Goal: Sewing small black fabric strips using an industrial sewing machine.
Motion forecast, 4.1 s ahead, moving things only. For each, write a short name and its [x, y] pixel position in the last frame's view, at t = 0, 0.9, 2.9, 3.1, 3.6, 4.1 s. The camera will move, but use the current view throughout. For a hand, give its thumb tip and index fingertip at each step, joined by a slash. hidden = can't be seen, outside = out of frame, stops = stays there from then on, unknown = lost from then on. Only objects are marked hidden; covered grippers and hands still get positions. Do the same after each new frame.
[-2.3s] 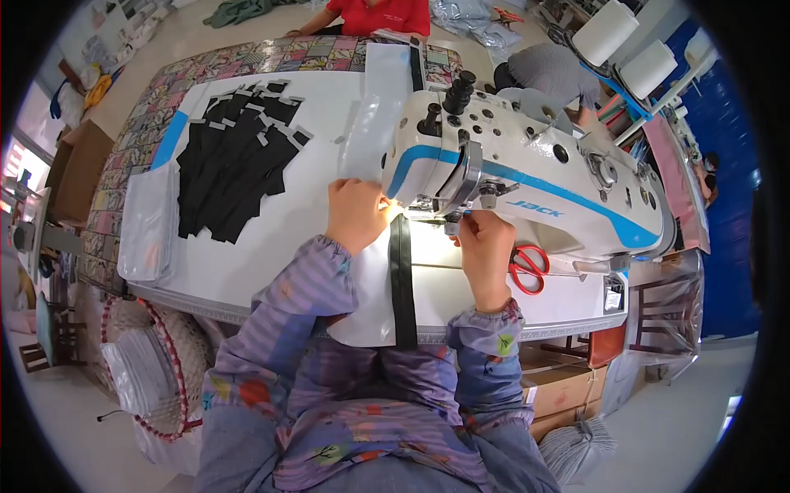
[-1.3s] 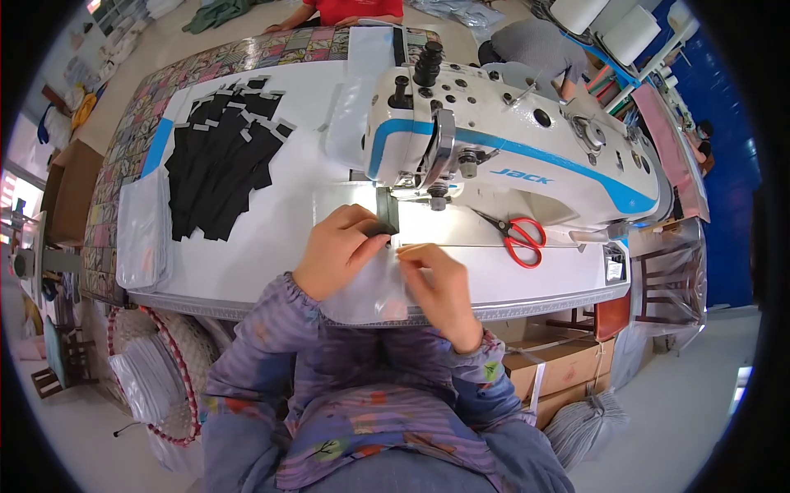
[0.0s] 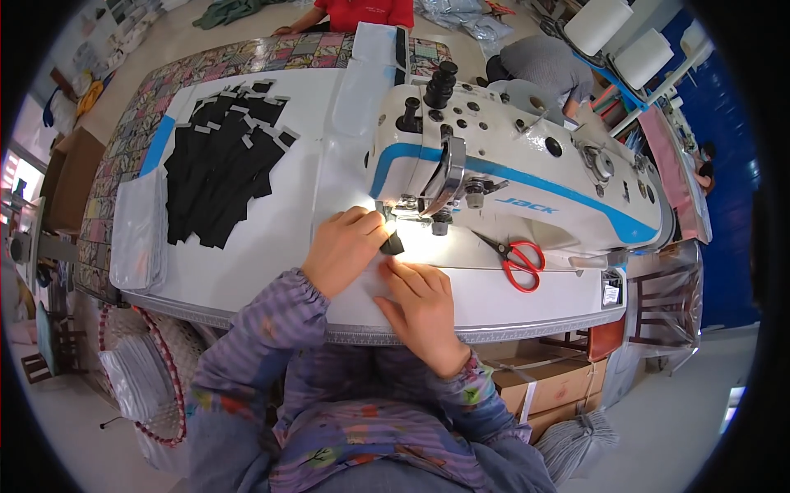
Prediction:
black zipper strip: [389, 229] [381, 208] [391, 70] stops
clear plastic pouch: [349, 205] [346, 159] [343, 150] stops
black zipper strip: hidden hidden [344, 305] [356, 318] [338, 288] [367, 313]
clear plastic pouch: [140, 230] [140, 230] [137, 230] [130, 235] [279, 290] [317, 316]
left hand: [371, 243]/[387, 227] [365, 233]/[380, 219] [156, 250]/[149, 242] [154, 249]/[149, 246] [329, 326]/[330, 319] [348, 252]/[341, 238]
right hand: [386, 298]/[389, 272] [444, 221]/[447, 214] [332, 262]/[318, 257] [339, 281]/[341, 271] [335, 257]/[338, 254] [358, 274]/[382, 270]

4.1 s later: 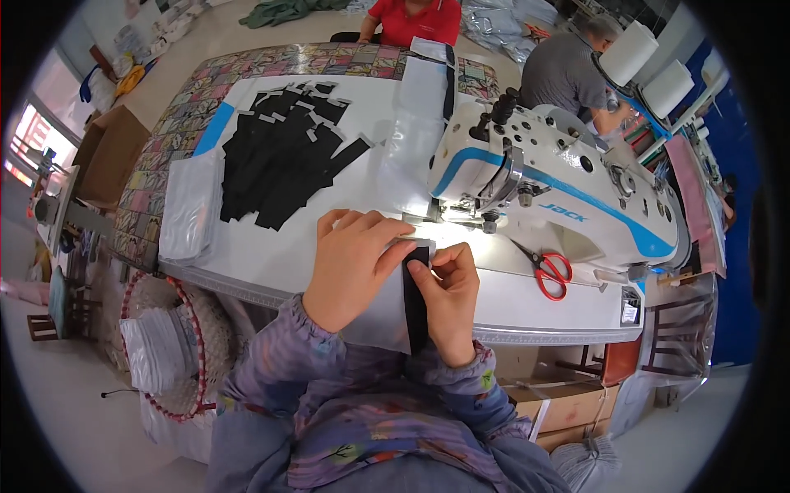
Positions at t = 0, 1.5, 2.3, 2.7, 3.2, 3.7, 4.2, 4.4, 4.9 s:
black zipper strip: [416, 299] [423, 285] [433, 280] [434, 273] [438, 240] [436, 260] [437, 236] [436, 242] [441, 247]
clear plastic pouch: [377, 293] [395, 280] [399, 279] [401, 274] [408, 265] [400, 250] [403, 252] [401, 251] [399, 228]
left hand: [407, 241]/[402, 228] [429, 212]/[424, 211] [430, 210]/[424, 210] [426, 207]/[424, 204] [430, 255]/[427, 250] [420, 284]/[434, 265] [423, 249]/[420, 249] [424, 262]/[425, 255] [425, 267]/[435, 246]
right hand: [410, 264]/[433, 263] [432, 244]/[442, 231] [494, 221]/[497, 220] [428, 299]/[443, 274] [446, 277]/[447, 267] [426, 317]/[426, 300] [441, 266]/[439, 251] [432, 287]/[433, 273] [426, 312]/[429, 296]

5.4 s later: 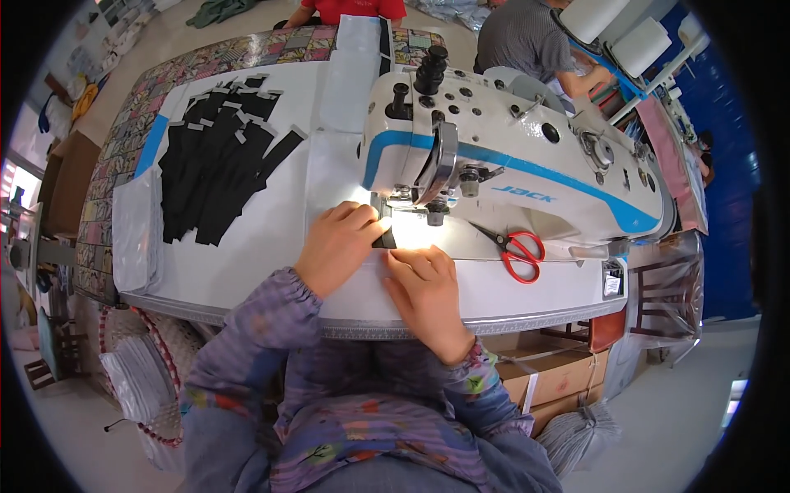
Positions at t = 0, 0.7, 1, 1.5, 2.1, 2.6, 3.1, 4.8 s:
black zipper strip: [383, 224] [380, 209] [377, 202] [375, 204] [378, 158] [380, 119] stops
clear plastic pouch: [337, 197] [337, 164] [338, 146] [339, 149] [345, 145] stops
black zipper strip: [275, 157] [275, 157] [275, 157] [275, 157] [275, 157] [271, 164] [347, 281] [362, 314]
left hand: [372, 243]/[382, 227] [355, 241]/[379, 229] [359, 221]/[374, 216] [361, 222]/[372, 218] [357, 226]/[370, 215] [249, 189]/[239, 188] [280, 277]/[274, 267] [329, 288]/[336, 284]
right hand: [395, 280]/[394, 260] [410, 243]/[398, 227] [440, 217]/[447, 206] [445, 210]/[451, 204] [452, 216]/[455, 214] [413, 264]/[406, 260] [337, 235]/[316, 240] unknown

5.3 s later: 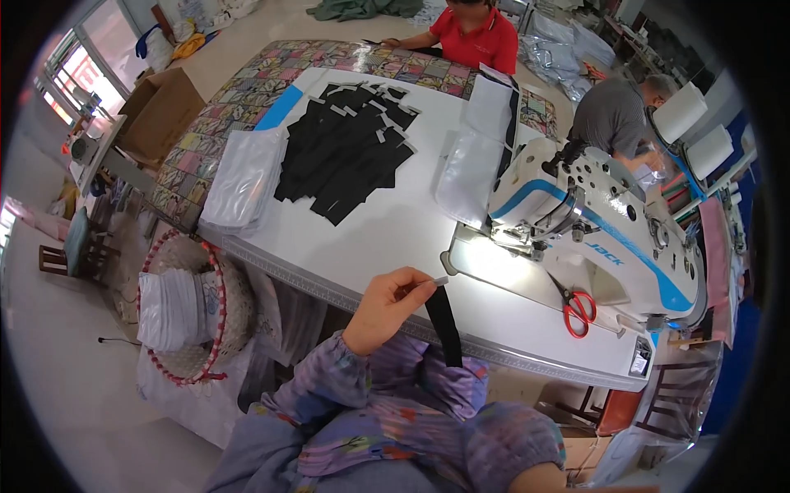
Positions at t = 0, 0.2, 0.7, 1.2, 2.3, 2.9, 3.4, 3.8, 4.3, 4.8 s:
black zipper strip: [444, 323] [444, 322] [411, 293] [413, 267] [376, 225] stops
black zipper strip: hidden hidden hidden hidden hidden [339, 119] [397, 177] [398, 183] [397, 201] [447, 313]
red-handled scissors: [573, 304] [573, 304] [547, 316] [433, 274] [442, 279] [435, 270] [419, 216] [420, 214] [508, 300] [571, 310]
left hand: [431, 287]/[435, 289] [430, 288]/[434, 288] [406, 248]/[409, 248] [410, 214]/[414, 218] [365, 109]/[366, 101] [352, 109]/[346, 102] [405, 144]/[405, 150] [409, 147]/[410, 155] [399, 155]/[404, 159] [425, 275]/[441, 290]

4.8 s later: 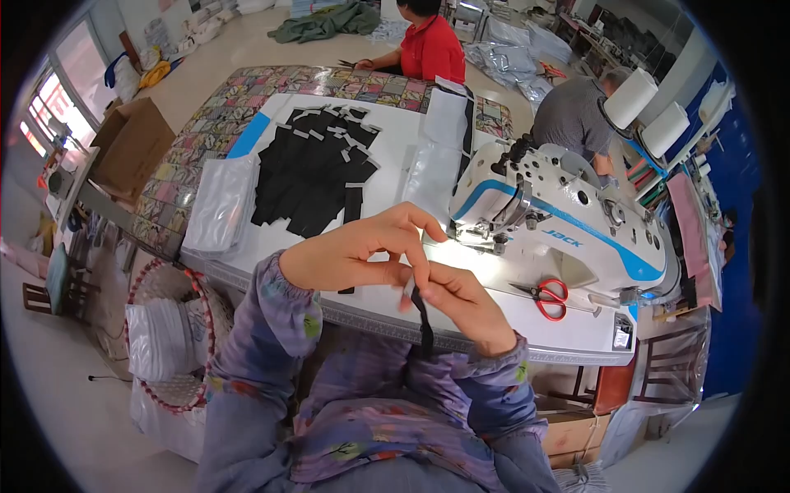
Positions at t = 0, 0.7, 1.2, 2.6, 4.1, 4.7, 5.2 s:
black zipper strip: [421, 308] [418, 319] [438, 335] [436, 313] [443, 300] [447, 285] [443, 270]
clear plastic pouch: [222, 206] [222, 206] [214, 200] [410, 304] [415, 295] [422, 276] [417, 276]
left hand: [397, 276]/[412, 286] [344, 234]/[339, 217] [224, 216]/[219, 211] [441, 245]/[438, 246] [443, 234]/[438, 234] [440, 275]/[454, 264] [435, 277]/[441, 267]
right hand: [424, 289]/[403, 279] [419, 293]/[428, 301] [436, 303]/[441, 307] [439, 278]/[452, 262] [500, 248]/[500, 250] [456, 297]/[465, 282] [440, 298]/[440, 279]

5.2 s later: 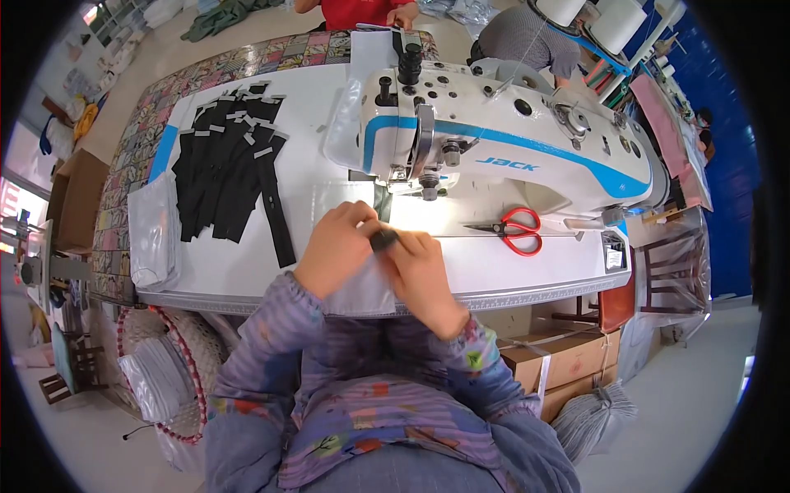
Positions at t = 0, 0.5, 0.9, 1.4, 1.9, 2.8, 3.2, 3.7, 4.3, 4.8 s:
black zipper strip: [272, 207] [272, 207] [272, 207] [272, 207] [272, 207] [272, 207] [274, 198] [311, 241] [309, 281] [367, 301]
black zipper strip: [383, 229] [386, 234] [384, 217] [381, 208] [382, 196] [378, 186] [372, 117] stops
clear plastic pouch: [352, 246] [348, 226] [347, 198] [343, 186] [342, 156] [344, 144] stops
clear plastic pouch: [153, 232] [153, 232] [153, 232] [153, 232] [153, 232] [153, 232] [153, 232] [153, 232] [207, 207] [333, 301]
left hand: [376, 240]/[381, 226] [380, 248]/[389, 225] [378, 232]/[387, 212] [371, 252]/[389, 227] [365, 222]/[382, 213] [364, 209]/[377, 202] [284, 227]/[273, 231] [247, 260]/[238, 257] [232, 273]/[226, 252] [337, 233]/[335, 205]
right hand: [389, 261]/[382, 241] [387, 295]/[390, 276] [388, 282]/[393, 259] [413, 216]/[394, 200] [413, 220]/[400, 209] [442, 192]/[445, 194] [343, 238]/[341, 238] [301, 206]/[296, 217] [324, 243]/[310, 243] [374, 259]/[395, 211]

